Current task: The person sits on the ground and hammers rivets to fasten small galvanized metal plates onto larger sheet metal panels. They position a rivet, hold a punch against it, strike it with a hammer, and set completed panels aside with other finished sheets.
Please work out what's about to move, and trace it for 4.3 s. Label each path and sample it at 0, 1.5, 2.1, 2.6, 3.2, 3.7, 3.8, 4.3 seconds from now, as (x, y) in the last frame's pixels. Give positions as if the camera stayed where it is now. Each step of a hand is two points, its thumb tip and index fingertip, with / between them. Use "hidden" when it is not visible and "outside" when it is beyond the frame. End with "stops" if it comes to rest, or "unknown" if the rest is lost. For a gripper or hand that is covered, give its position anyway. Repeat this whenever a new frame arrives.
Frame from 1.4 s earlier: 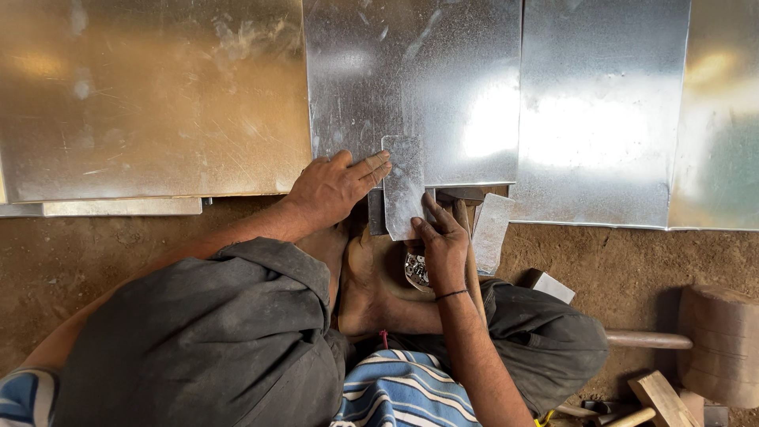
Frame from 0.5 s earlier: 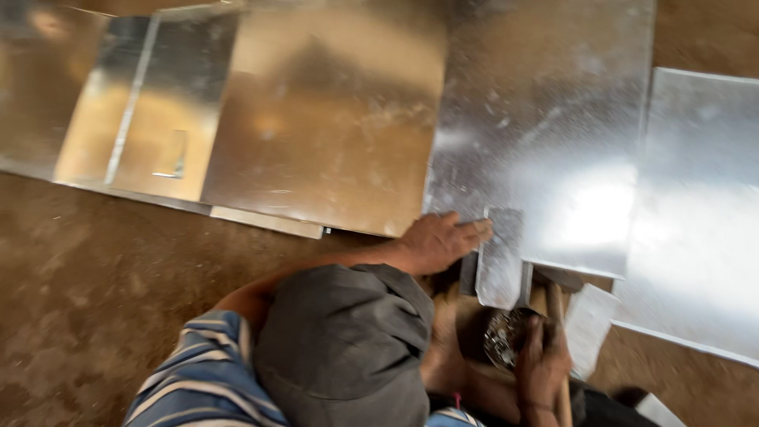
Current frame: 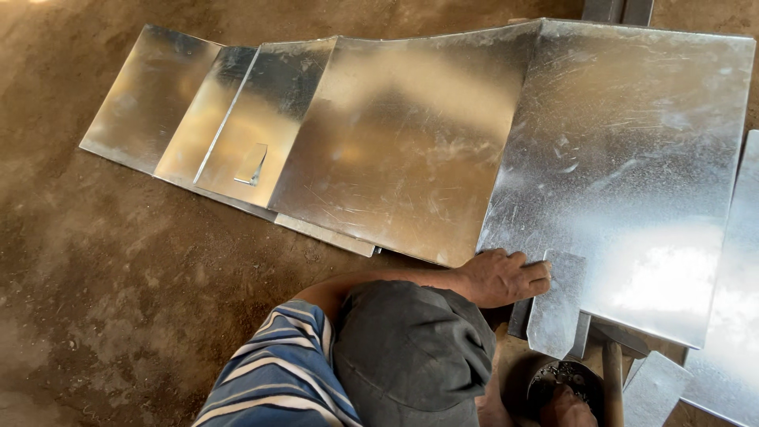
small galvanized metal plate: (556, 304) (573, 309) (575, 305) (639, 290) (584, 319) (583, 325) (582, 326) (562, 303)
long creased sheet metal panel: (445, 148) (445, 148) (445, 148) (486, 146) (493, 172) (486, 186) stops
steel hammer with wooden handle: (613, 374) (613, 374) (613, 374) (613, 374) (613, 374) (613, 374) (613, 374) (656, 406)
left hand: (522, 289)/(540, 282) (528, 290)/(561, 284) (527, 284)/(564, 276) (545, 250)/(597, 250) (532, 296)/(567, 290) (524, 297)/(562, 291) (521, 295)/(562, 290) (527, 291)/(553, 285)
right hand: (549, 375)/(559, 376) (562, 376)/(570, 380) (579, 374)/(585, 381) (582, 286)/(586, 275) (606, 326)/(599, 331) (610, 327)/(602, 326) (614, 334)/(606, 337) outside/(647, 411)

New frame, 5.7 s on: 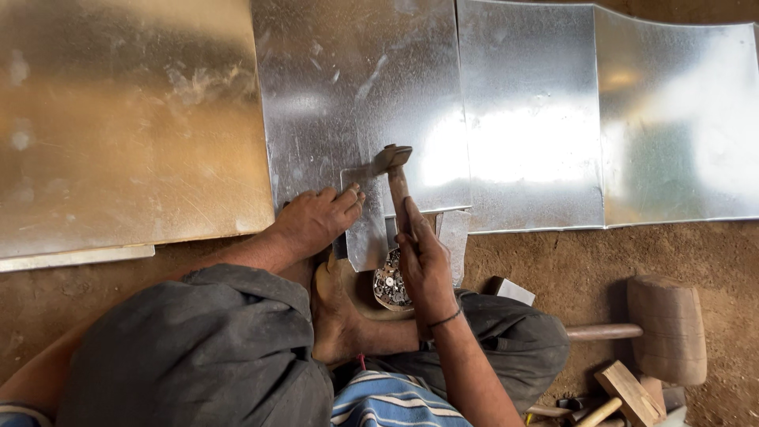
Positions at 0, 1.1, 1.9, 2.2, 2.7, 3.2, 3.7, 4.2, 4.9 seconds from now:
steel hammer with wooden handle: (403, 208) (399, 218) (405, 221) (521, 178) (423, 235) (463, 261) (399, 229) (653, 378) (402, 233)
short steel punch: hidden (236, 205) (358, 147) (366, 156) (377, 170) (349, 202) (354, 225) stops
left hand: (340, 216)/(358, 195) (246, 207)/(216, 186) (373, 155)/(371, 150) (380, 166)/(376, 159) (381, 177)/(381, 163) (368, 207)/(358, 200) (351, 240)/(352, 215) (358, 236)/(356, 210) (356, 243)/(359, 211)
right hand: (402, 238)/(409, 201) (400, 246)/(402, 206) (404, 248)/(417, 210) (504, 247)/(519, 218) (423, 262)/(423, 276) (451, 295)/(445, 300) (398, 255)/(401, 269) (687, 353)/(610, 331) (412, 240)/(406, 269)

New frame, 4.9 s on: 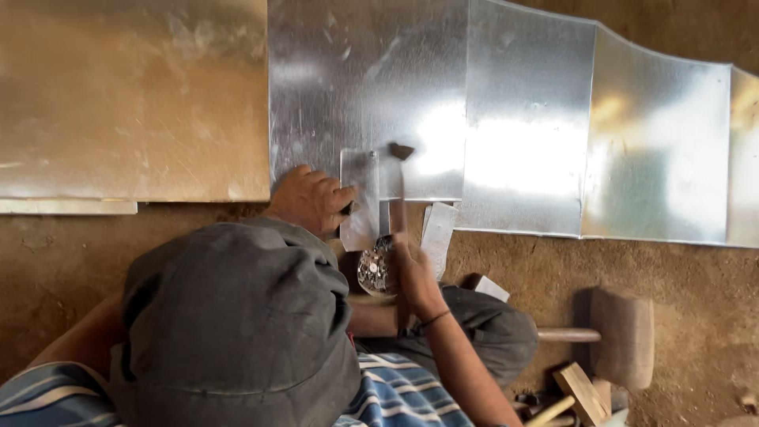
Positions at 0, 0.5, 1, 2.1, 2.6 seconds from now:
steel hammer with wooden handle: (400, 216) (396, 210) (424, 204) (435, 215) (558, 265)
short steel punch: (347, 208) (348, 207) (350, 206) (338, 136) (377, 145)
left hand: (347, 223)/(354, 192) (346, 218)/(352, 188) (347, 221)/(351, 190) (363, 140)/(349, 148) (387, 159)/(385, 149)
right hand: (406, 225)/(396, 252) (397, 225)/(395, 239) (429, 221)/(416, 252) (419, 242)/(418, 259) (487, 272)/(479, 263)

